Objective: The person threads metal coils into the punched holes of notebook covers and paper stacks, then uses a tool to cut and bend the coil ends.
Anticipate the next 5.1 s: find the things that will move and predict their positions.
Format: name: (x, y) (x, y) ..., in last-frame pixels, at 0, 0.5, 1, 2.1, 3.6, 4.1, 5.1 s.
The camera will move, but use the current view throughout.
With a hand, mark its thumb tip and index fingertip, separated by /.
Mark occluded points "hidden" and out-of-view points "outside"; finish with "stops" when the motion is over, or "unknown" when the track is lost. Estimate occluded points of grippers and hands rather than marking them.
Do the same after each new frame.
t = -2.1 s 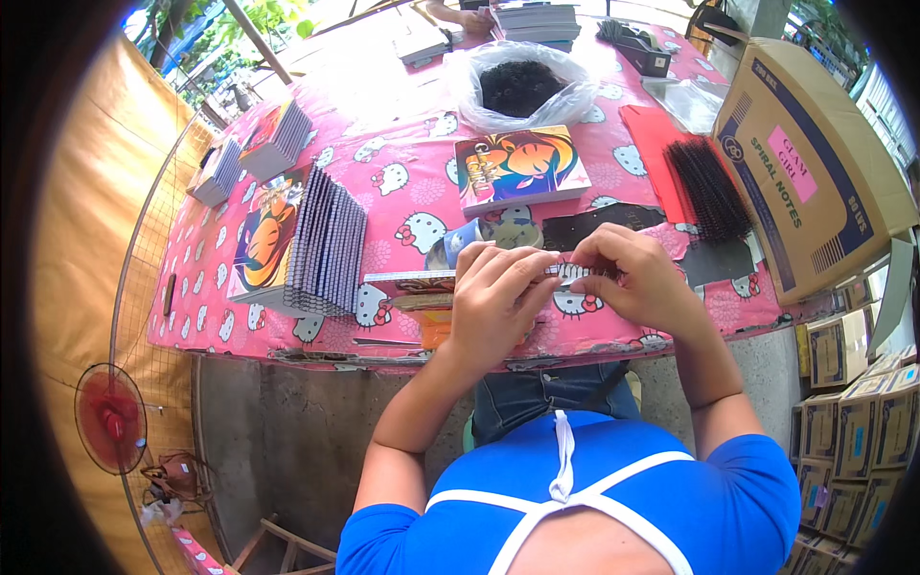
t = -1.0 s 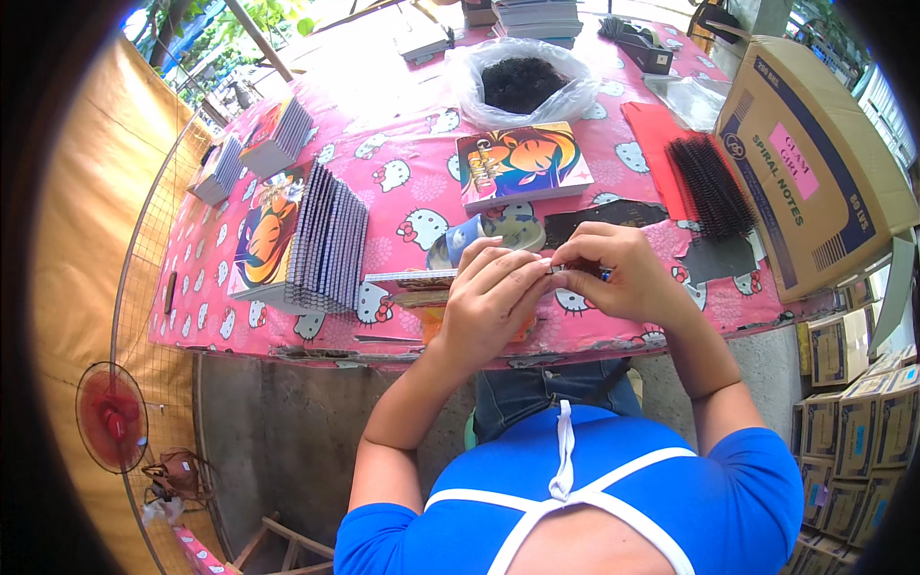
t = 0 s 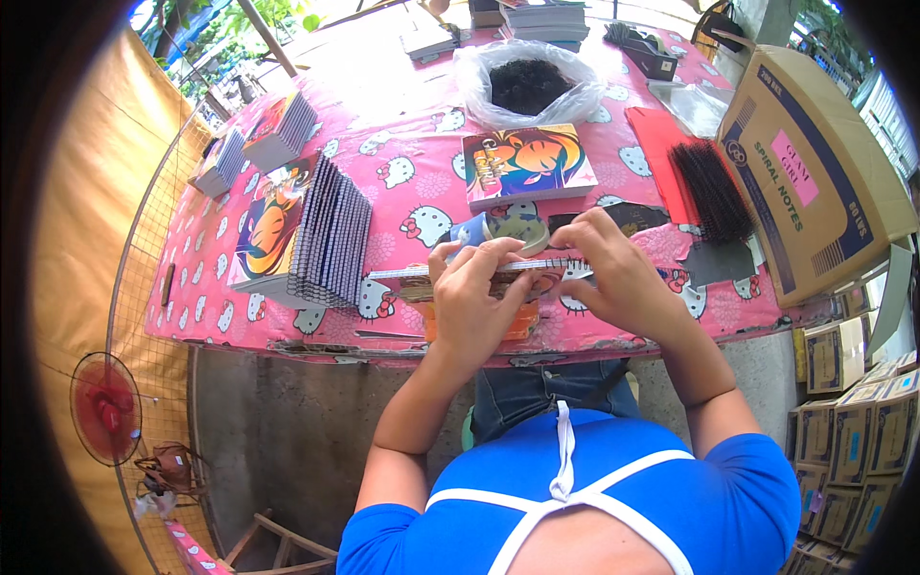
Glam Girl notebook: (515, 279) (512, 281) (499, 283) (486, 279) (494, 272) (493, 276) (461, 264)
black spiral coil: (563, 264) (587, 266) (587, 266) (551, 255) (511, 256) (497, 261) (452, 250)
blue slipper: (497, 233) (491, 234) (651, 194) (494, 211) (527, 225) (559, 234) (559, 234)
left hand: (532, 275)/(517, 246) (519, 283)/(499, 252) (517, 282)/(497, 266) (459, 276)/(426, 258) (409, 265)/(402, 256) (398, 275)/(396, 259) (386, 263)/(368, 250)
right hand: (560, 272)/(558, 249) (544, 230)/(538, 219) (592, 241)/(570, 204) (520, 241)/(498, 207) (560, 247)/(570, 224) (581, 249)/(598, 222) (620, 287)/(635, 256)

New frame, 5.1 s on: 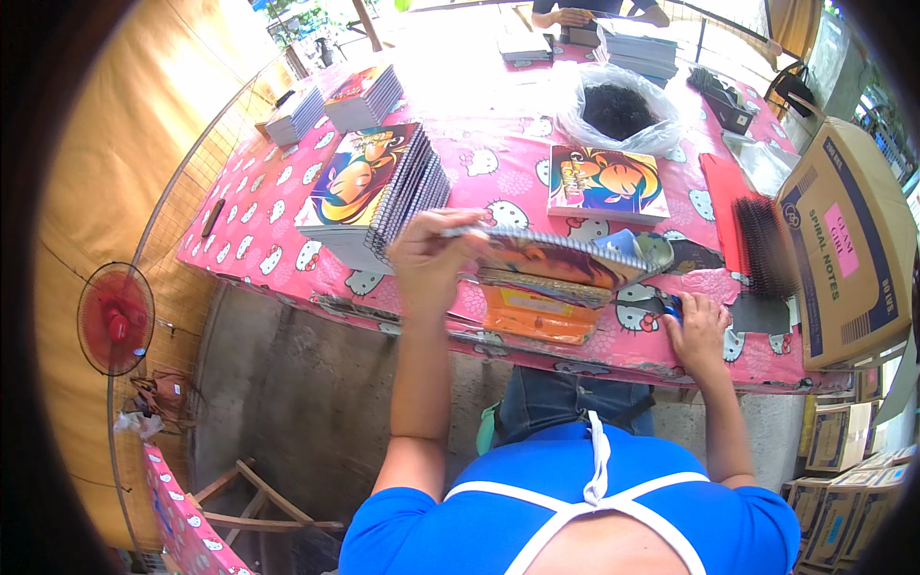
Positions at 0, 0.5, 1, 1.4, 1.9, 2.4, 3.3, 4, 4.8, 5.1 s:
Glam Girl notebook: (546, 259) (530, 250) (523, 264) (401, 154) (355, 173) stops
Glam Girl notebook: (607, 181) (607, 181) (607, 181) (607, 181) (607, 181) (606, 182) (635, 176) (596, 238) (554, 276) (548, 282)
black spiral coil: (553, 240) (586, 260) (581, 271) (500, 224) (396, 173) stops
blue-handled pliers: (667, 305) (621, 336) (618, 338) (674, 293) (679, 308) stops
left hand: (479, 239)/(464, 223) (573, 314)/(564, 303) (571, 317)/(566, 306) (305, 193)/(301, 218) (294, 201)/(288, 202) (488, 204)/(467, 173) (524, 214)/(522, 196) (500, 226)/(500, 200) (468, 228)/(466, 211) (480, 246)/(488, 240)
right hand: (668, 319)/(687, 292) (611, 364)/(620, 321) (601, 368)/(604, 328) (661, 314)/(671, 291) (653, 188)/(669, 190) (646, 194)/(659, 199) (669, 189)/(675, 186) (635, 291)/(652, 252) (654, 262)/(623, 241) (680, 235)/(653, 220)

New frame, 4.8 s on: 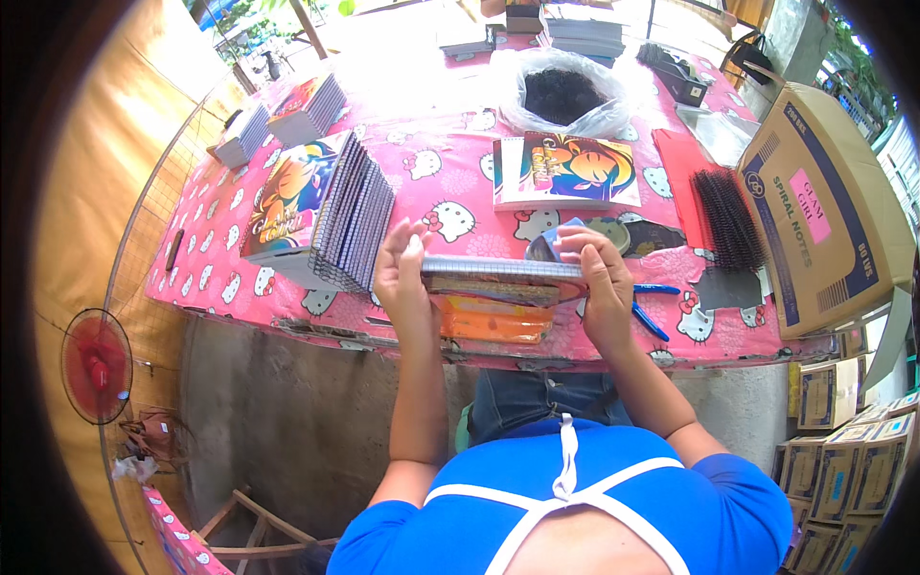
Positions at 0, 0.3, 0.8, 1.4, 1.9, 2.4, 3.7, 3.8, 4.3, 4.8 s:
Glam Girl notebook: (500, 279) (497, 285) (500, 279) (459, 274) (457, 279) (457, 278) (534, 280) (535, 281) (528, 283) (514, 280)
black spiral coil: hidden hidden hidden (622, 264) (629, 257) (628, 260) (634, 288) (634, 288) (634, 288) (615, 272)
blue slipper: (575, 240) (575, 240) (575, 240) (575, 240) (575, 240) (575, 240) (570, 229) (567, 231) (651, 237) (599, 214)
left hand: (408, 239)/(407, 221) (423, 257)/(431, 249) (442, 270)/(397, 251) (573, 279)/(562, 264) (574, 281)/(561, 263) (574, 279)/(562, 256) (569, 285)/(539, 259) (568, 287)/(540, 268) (562, 288)/(540, 263) (513, 275)/(484, 253)
right hand: (603, 254)/(570, 234) (632, 221)/(603, 207) (689, 200)/(703, 201) (622, 282)/(619, 257) (615, 275)/(615, 257) (618, 270)/(614, 257) (603, 251)/(605, 230) (598, 248)/(604, 225) (620, 256)/(606, 213) (585, 241)/(571, 193)

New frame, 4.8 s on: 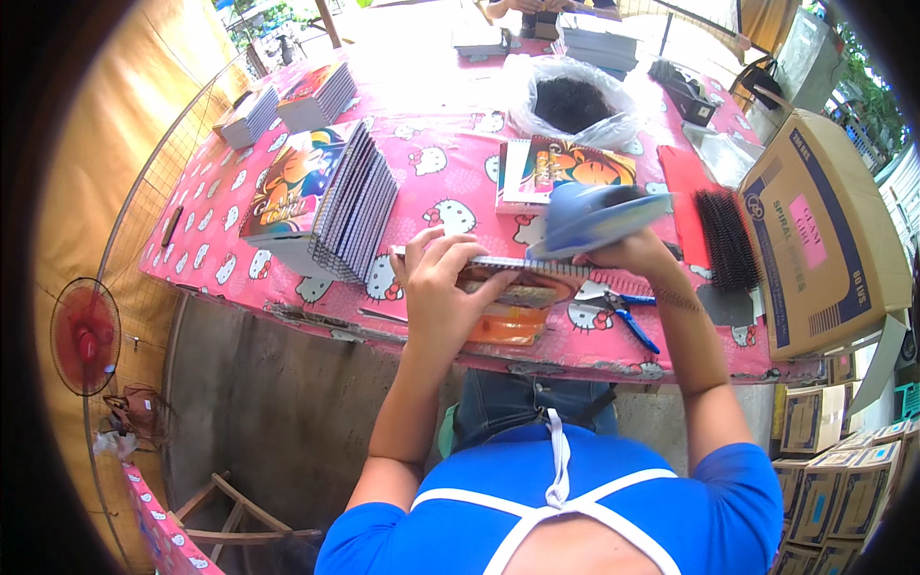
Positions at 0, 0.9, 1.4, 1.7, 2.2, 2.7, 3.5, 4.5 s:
black spiral coil: (611, 279) (534, 250) (533, 251) (531, 243) (533, 243) (533, 242) (531, 253) (538, 239)
blue slipper: (599, 221) (524, 236) stops
left hand: (510, 275)/(483, 251) (508, 260)/(484, 245) (510, 262)/(485, 250) (515, 253)/(486, 239) (517, 255)/(486, 240) (516, 253)/(485, 238) (513, 265)/(497, 248) (515, 249)/(491, 236)
right hand: (583, 247)/(573, 199) (543, 246)/(544, 230) (537, 252)/(539, 240) (532, 242)/(533, 235) (537, 248)/(532, 236) (537, 244)/(533, 234) (536, 259)/(533, 246) (537, 243)/(535, 235)

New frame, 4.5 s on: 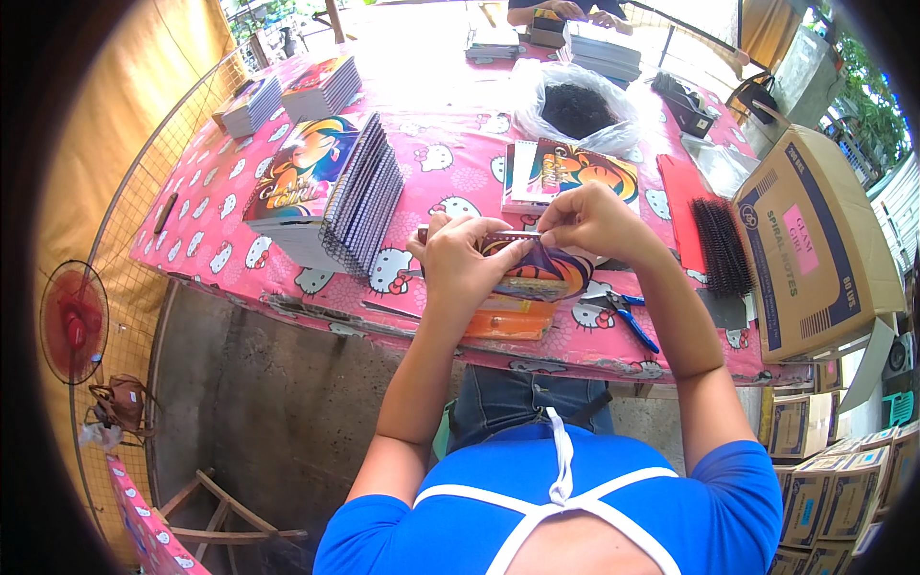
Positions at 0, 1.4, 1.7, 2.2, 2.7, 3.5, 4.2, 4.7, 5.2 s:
Glam Girl notebook: (523, 263) (523, 261) (525, 263) (526, 265) (529, 265) (500, 291) (495, 287) (498, 284) (520, 282)
black spiral coil: (546, 237) (546, 236) (547, 237) (548, 239) (549, 243) (557, 309) (554, 300) (557, 296) (599, 290)
blue slipper: (538, 233) (538, 233) (538, 233) (538, 233) (538, 233) (538, 233) (538, 233) (538, 233) (559, 248)
left hand: (525, 246)/(501, 233) (528, 247)/(504, 240) (526, 247)/(499, 238) (532, 252)/(500, 242) (529, 254)/(515, 244) (524, 310)/(528, 299) (521, 308)/(526, 296) (522, 309)/(528, 293) (520, 285)/(517, 261)
right hand: (546, 241)/(544, 233) (549, 237)/(544, 232) (546, 241)/(548, 231) (549, 238)/(544, 233) (553, 251)/(552, 236) (570, 317)/(561, 301) (561, 309)/(560, 293) (562, 300)/(560, 284) (600, 265)/(590, 232)

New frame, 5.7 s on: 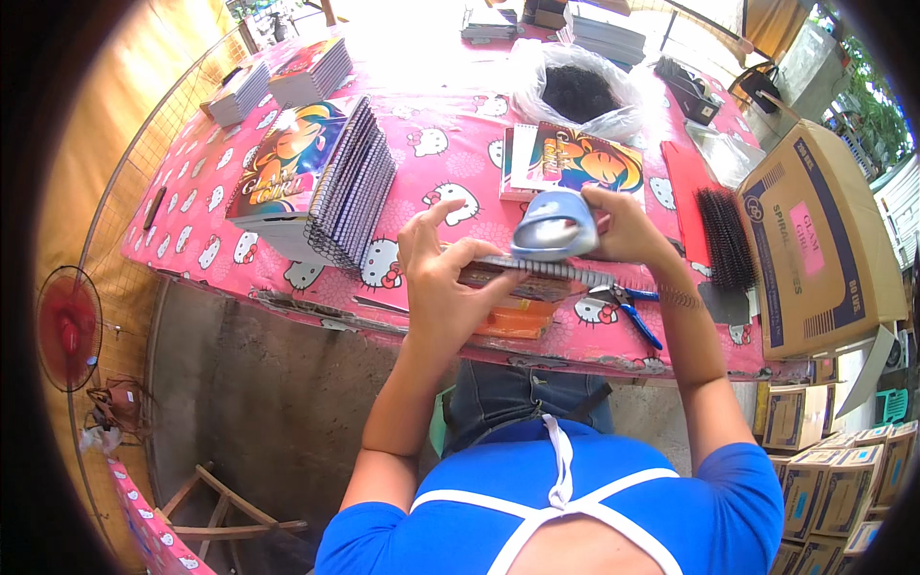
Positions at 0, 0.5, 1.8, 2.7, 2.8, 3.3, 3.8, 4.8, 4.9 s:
Glam Girl notebook: (517, 279) (509, 270) (487, 253) (487, 247) (478, 246) (280, 97) (289, 157) stops
Glam Girl notebook: (586, 161) (586, 161) (586, 161) (586, 161) (586, 161) (586, 161) (586, 161) (565, 169) (573, 167)
black spiral coil: (597, 277) (570, 254) (540, 270) (526, 267) (537, 268) (430, 206) (326, 153) stops
blue slipper: (556, 227) (515, 209) hidden hidden hidden (496, 232) stops
blue-handled pliers: (624, 299) (624, 299) (592, 338) (597, 329) (620, 309) stops
left hand: (514, 274)/(493, 255) (477, 257)/(439, 218) (526, 323)/(525, 313) (510, 314)/(498, 297) (513, 306)/(510, 290) (192, 243)/(203, 220) (195, 238)/(211, 230) (507, 248)/(489, 216) (506, 245)/(489, 212)
right hand: (575, 242)/(569, 214) (543, 228)/(529, 183) (594, 362)/(605, 319) (603, 343)/(610, 314) (618, 321)/(628, 277) (354, 62)/(373, 41) (378, 97)/(395, 65) (606, 175)/(618, 175) (613, 175)/(624, 173)

